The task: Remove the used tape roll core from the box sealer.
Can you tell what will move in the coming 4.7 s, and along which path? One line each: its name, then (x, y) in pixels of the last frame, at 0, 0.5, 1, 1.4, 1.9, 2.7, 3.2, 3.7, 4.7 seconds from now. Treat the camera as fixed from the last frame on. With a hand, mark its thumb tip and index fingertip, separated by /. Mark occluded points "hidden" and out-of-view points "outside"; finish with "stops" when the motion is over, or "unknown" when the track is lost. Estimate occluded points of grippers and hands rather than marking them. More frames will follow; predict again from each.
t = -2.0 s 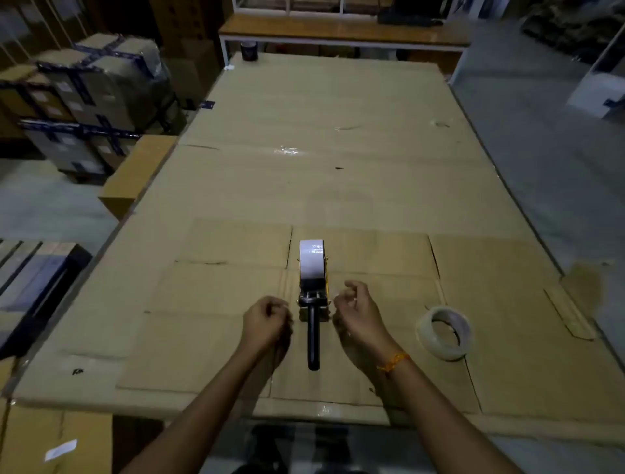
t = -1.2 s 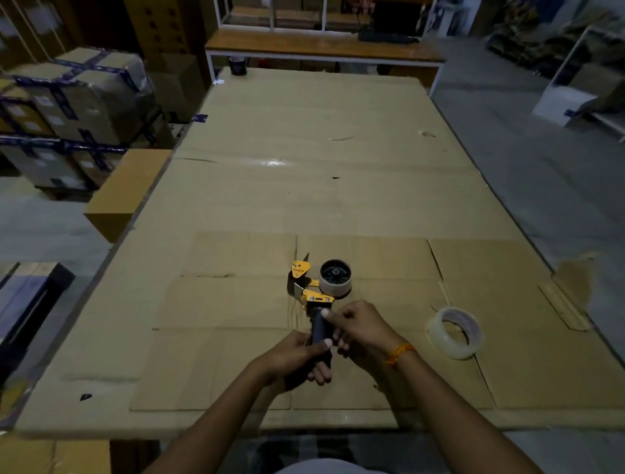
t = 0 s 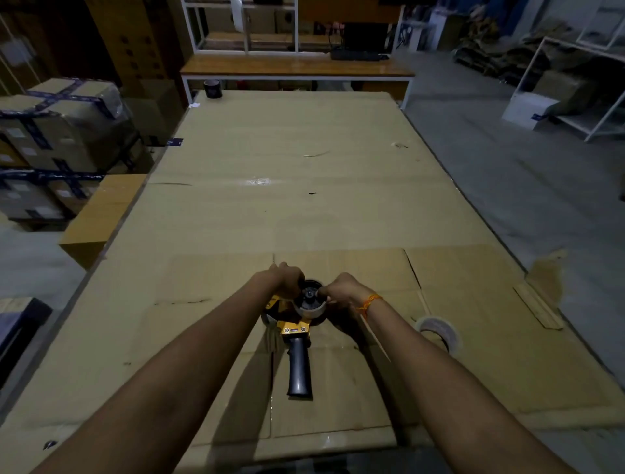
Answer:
yellow and black box sealer: (295, 328) (294, 328) (292, 325) (278, 329) (273, 320) (283, 320) (281, 322) (285, 319) (287, 325)
empty white tape core: (310, 299) (309, 300) (307, 298) (302, 298) (287, 282) (294, 279) (288, 280) (282, 283) (353, 287)
left hand: (298, 290)/(297, 287) (295, 293)/(286, 293) (296, 290)/(289, 289) (296, 289)/(296, 291) (303, 299)/(286, 277) (304, 297)/(286, 271) (299, 299)/(275, 269) (298, 299)/(269, 270) (358, 298)/(333, 270)
right hand: (320, 296)/(328, 298) (316, 295)/(326, 297) (316, 291)/(325, 296) (299, 316)/(303, 278) (284, 302)/(292, 291) (294, 303)/(292, 271) (290, 306)/(290, 269) (297, 305)/(297, 279) (345, 305)/(364, 284)

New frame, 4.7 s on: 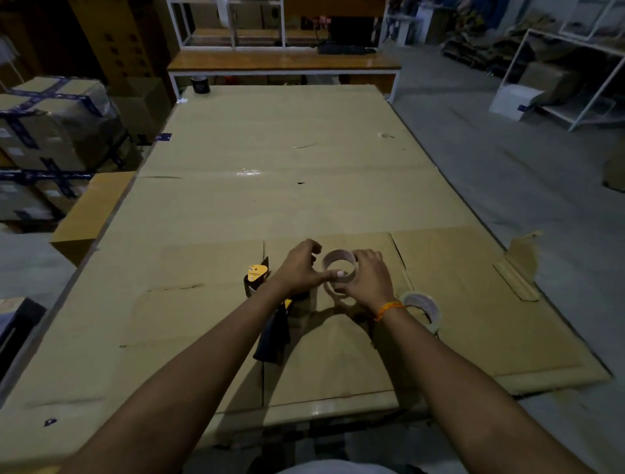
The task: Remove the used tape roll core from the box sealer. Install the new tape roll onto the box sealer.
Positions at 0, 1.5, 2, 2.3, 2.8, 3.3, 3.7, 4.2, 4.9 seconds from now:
clear tape roll: (417, 313) (319, 264) (289, 272) (287, 274) (288, 280) (288, 282) (290, 278) stops
left hand: (343, 275)/(320, 250) (281, 275)/(275, 265) (256, 288)/(241, 272) (250, 287)/(244, 293) (265, 299)/(246, 300) (269, 314)/(245, 303) (271, 323)/(246, 305) (270, 327)/(247, 306) (265, 292)/(260, 287)
right hand: (332, 283)/(350, 264) (306, 284)/(324, 237) (279, 291)/(290, 248) (278, 292)/(287, 255) (281, 301)/(285, 262) (302, 295)/(271, 265) (260, 311)/(262, 295) (268, 322)/(249, 297) (273, 335)/(290, 301)

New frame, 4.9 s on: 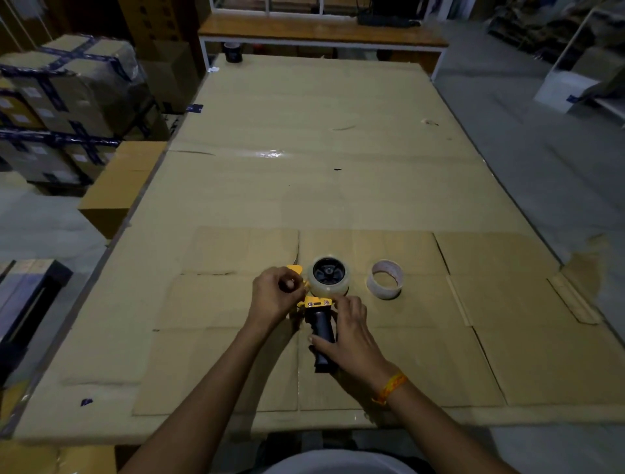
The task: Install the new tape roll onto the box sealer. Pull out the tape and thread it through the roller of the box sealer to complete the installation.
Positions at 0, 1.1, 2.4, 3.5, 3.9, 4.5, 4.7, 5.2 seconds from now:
clear tape roll: (329, 277) (325, 276) (320, 274) (315, 272) stops
left hand: (305, 290)/(300, 284) (304, 293)/(298, 284) (287, 312)/(277, 311) (272, 313)/(269, 311) (268, 312)/(268, 310) (264, 295)/(265, 296) (268, 290)/(263, 285) (271, 277)/(267, 277)
right hand: (312, 336)/(330, 301) (314, 330)/(325, 341) (344, 277)/(329, 267) (338, 325)/(323, 291) (335, 318)/(323, 286) stops

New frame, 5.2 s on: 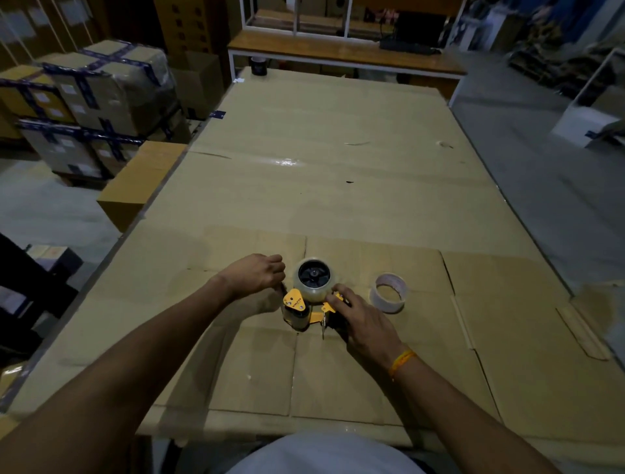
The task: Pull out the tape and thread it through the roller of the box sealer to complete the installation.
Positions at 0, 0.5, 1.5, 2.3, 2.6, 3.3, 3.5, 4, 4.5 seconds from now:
left hand: (275, 279)/(271, 279) (277, 282)/(269, 279) (258, 328)/(273, 310) (265, 285)/(270, 283) (272, 283)/(271, 281) (271, 281)/(268, 278) (271, 279)/(270, 277) (284, 281)/(282, 273) (291, 262)/(285, 258)
right hand: (335, 323)/(328, 294) (335, 323)/(329, 292) (337, 322)/(329, 293) (324, 323)/(340, 280) (325, 321)/(341, 293) (321, 315)/(361, 317) stops

